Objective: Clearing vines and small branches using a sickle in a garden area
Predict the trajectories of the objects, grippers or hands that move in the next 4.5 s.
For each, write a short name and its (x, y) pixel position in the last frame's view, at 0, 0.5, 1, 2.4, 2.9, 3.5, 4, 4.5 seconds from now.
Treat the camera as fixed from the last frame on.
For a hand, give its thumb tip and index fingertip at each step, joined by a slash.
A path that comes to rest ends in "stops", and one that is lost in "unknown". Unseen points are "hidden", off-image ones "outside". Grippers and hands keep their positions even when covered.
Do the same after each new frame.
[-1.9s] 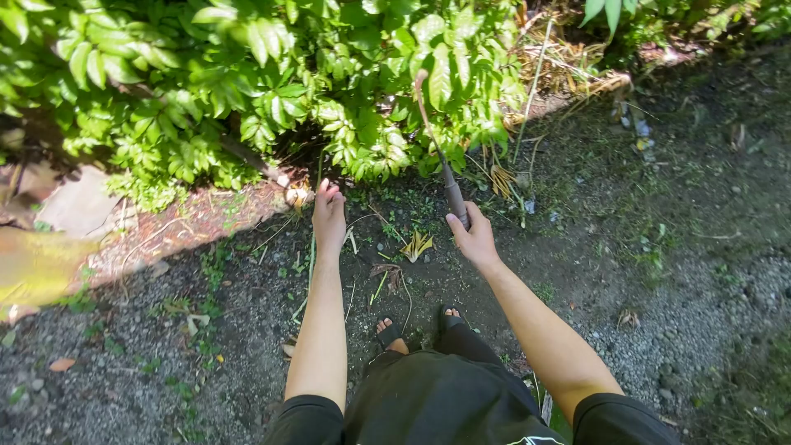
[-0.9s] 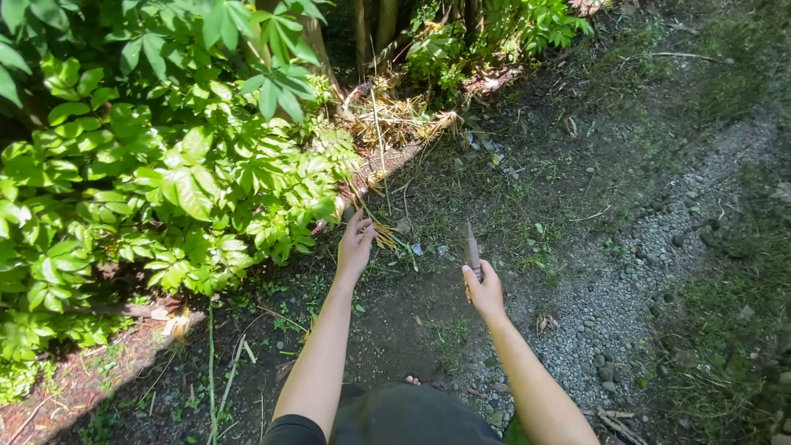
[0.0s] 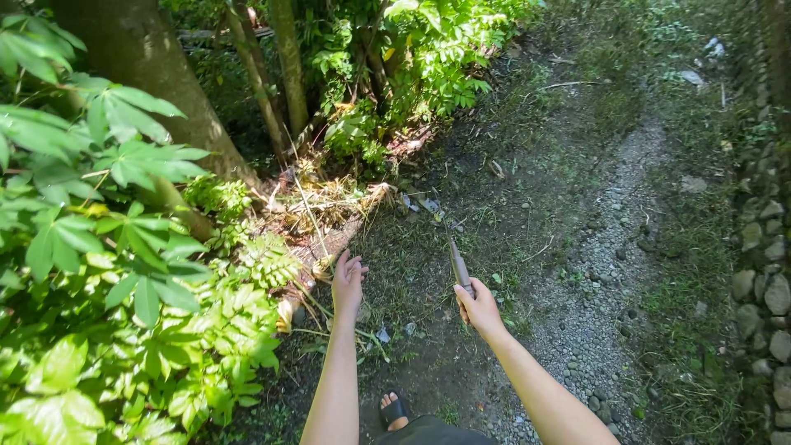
curved sickle: (450, 239) (451, 206) (465, 177) (451, 87) (431, 79) (435, 76) (427, 71) (395, 58)
left hand: (357, 267)/(347, 253) (371, 221)/(364, 209) (393, 186)/(386, 178) (389, 106)/(384, 98) (380, 103)/(372, 95) (398, 92)/(391, 85) (392, 85)/(387, 77) (345, 90)/(343, 79)
right hand: (457, 286)/(456, 283) (450, 258)/(454, 253) (472, 223)/(474, 217) (457, 119)/(457, 119) (443, 103)/(442, 107) (453, 102)/(450, 101) (446, 98)/(441, 101) (406, 85)/(405, 90)

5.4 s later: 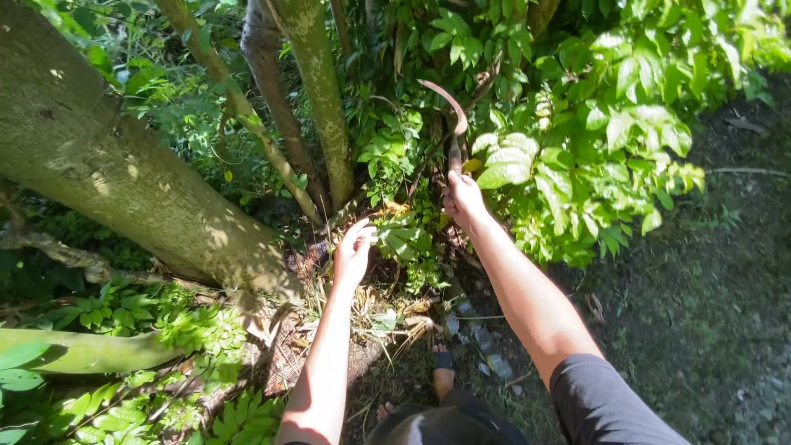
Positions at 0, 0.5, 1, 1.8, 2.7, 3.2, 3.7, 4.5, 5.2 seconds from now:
curved sickle: (456, 133) (416, 49) (394, 53) (411, 16) (404, 58) (392, 137) (425, 14) (448, 77) (465, 122)
dry brown branch: (480, 93) (480, 93) (480, 93) (480, 93) (480, 93) (480, 93) (480, 93) (480, 93) (432, 97)
left hand: (366, 237)/(368, 219) (356, 213)/(358, 206) (353, 212)/(350, 205) (338, 241)/(332, 235) (349, 247)/(345, 236) (353, 240)/(351, 232) (364, 201)/(361, 186) (377, 228)/(379, 211) (352, 255)/(354, 241)
right hand: (451, 171)/(450, 179) (405, 73)/(402, 77) (398, 106)/(394, 107) (400, 50)/(400, 51) (399, 107)/(399, 99) (402, 175)/(401, 174) (415, 49)/(415, 50) (452, 161)/(455, 163) (450, 150)/(451, 153)

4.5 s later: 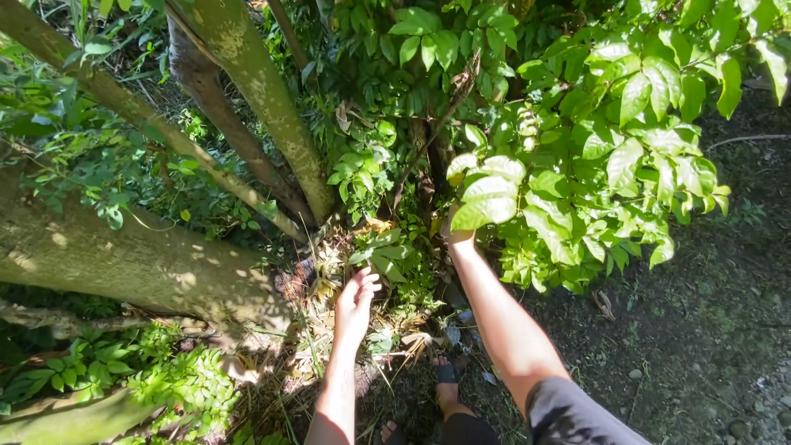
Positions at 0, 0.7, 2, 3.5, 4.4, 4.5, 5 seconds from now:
curved sickle: (440, 101) (461, 145) (371, 399) (398, 222) (423, 314) (439, 303) (580, 341)
dry brown branch: (436, 130) (422, 127) (280, 366) (319, 231) (397, 404) (397, 404) hidden
left hand: (366, 288)/(368, 268) (341, 320)/(343, 301) (321, 328)/(322, 317) (346, 325)/(348, 308) (383, 338)/(385, 318) (394, 341)/(398, 319) (492, 356)/(499, 339)
right hand: (447, 197)/(451, 199) (446, 177)/(448, 179) (426, 415)/(411, 398) (392, 256)/(397, 248) (459, 379)/(457, 354) (468, 371)/(468, 350) (585, 423)/(587, 400)

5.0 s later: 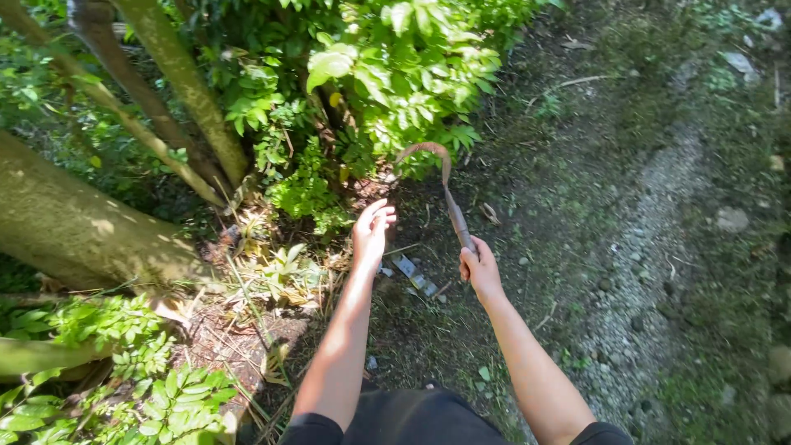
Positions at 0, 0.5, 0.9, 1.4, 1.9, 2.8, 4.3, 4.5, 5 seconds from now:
curved sickle: (446, 189) (551, 208) (610, 199) (739, 155) outside outside outside outside outside
left hand: (381, 214)/(385, 200) (493, 212)/(501, 203) (551, 195)/(559, 187) (596, 159)/(604, 151) (666, 105)/(674, 95) (668, 73)/(673, 66) (603, 14)/(618, 20) (594, 14)/(610, 19) (576, 7)/(596, 11)
right hand: (464, 249)/(465, 237) (531, 279)/(534, 267) (603, 256)/(599, 259) (698, 220)/(692, 219) (776, 159)/(770, 164) (763, 101)/(761, 105) (710, 36)/(712, 35) (694, 41)/(697, 40) (677, 35)/(680, 36)

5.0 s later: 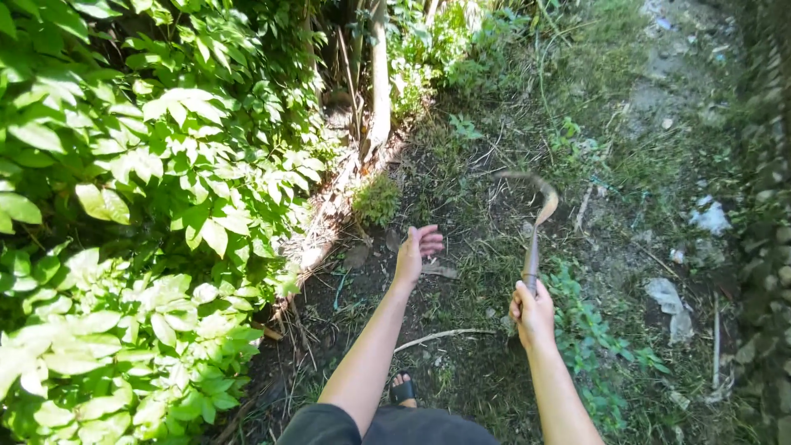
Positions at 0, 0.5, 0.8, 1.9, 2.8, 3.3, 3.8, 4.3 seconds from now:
curved sickle: (535, 227) (529, 223) (528, 224) (538, 249) (541, 316) (533, 334) (527, 323) (531, 296)
left hand: (408, 227)/(436, 226) (389, 235)/(420, 233) (388, 238)/(418, 236) (404, 239)/(431, 242) (428, 278)/(444, 281) (416, 309)/(426, 306) (436, 305)/(441, 301) (438, 291)/(440, 288)
right hand: (518, 281)/(521, 281) (509, 280)/(513, 274) (510, 281)/(512, 274) (514, 294)/(516, 292) (518, 365)/(519, 361) (513, 387)/(513, 386) (507, 364)/(507, 368) (515, 330)/(514, 335)

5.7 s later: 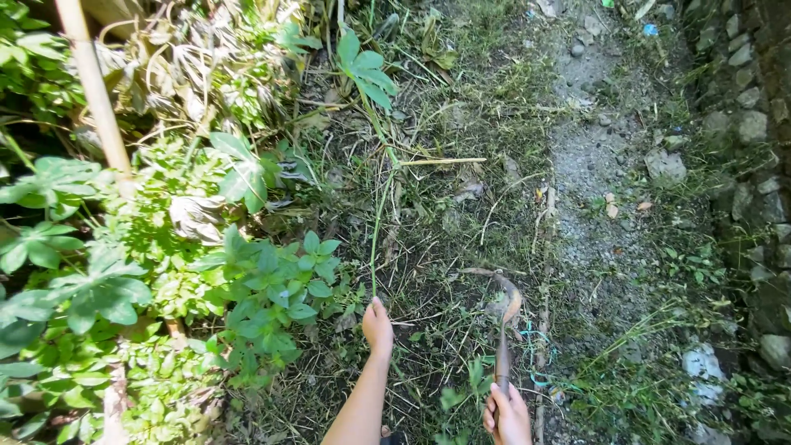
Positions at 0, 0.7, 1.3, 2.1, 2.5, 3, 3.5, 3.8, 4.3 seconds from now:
curved sickle: (503, 325) (507, 247) (493, 232) (438, 154) (446, 144) (392, 81) (406, 49) (392, 115) (410, 221)
long forked green stem with leaves: (382, 204) (361, 118) (353, 156) (395, 119) (390, 114) (306, 94) (336, 118) (342, 176) (383, 354)
left hand: (375, 295)/(384, 314) (335, 213)/(346, 224) (307, 245)/(310, 259) (281, 263)/(284, 281) (260, 281)/(255, 300) (180, 304)/(141, 295) (300, 351)/(282, 333) (351, 363)/(331, 330) (300, 420)/(301, 415)
right hand: (492, 383)/(490, 372) (494, 306)/(492, 295) (481, 284)/(478, 285) (415, 202)/(415, 201) (412, 187)/(411, 181) (366, 164)/(374, 165) (432, 165)/(440, 155) (424, 209)/(432, 198) (447, 309)/(453, 297)

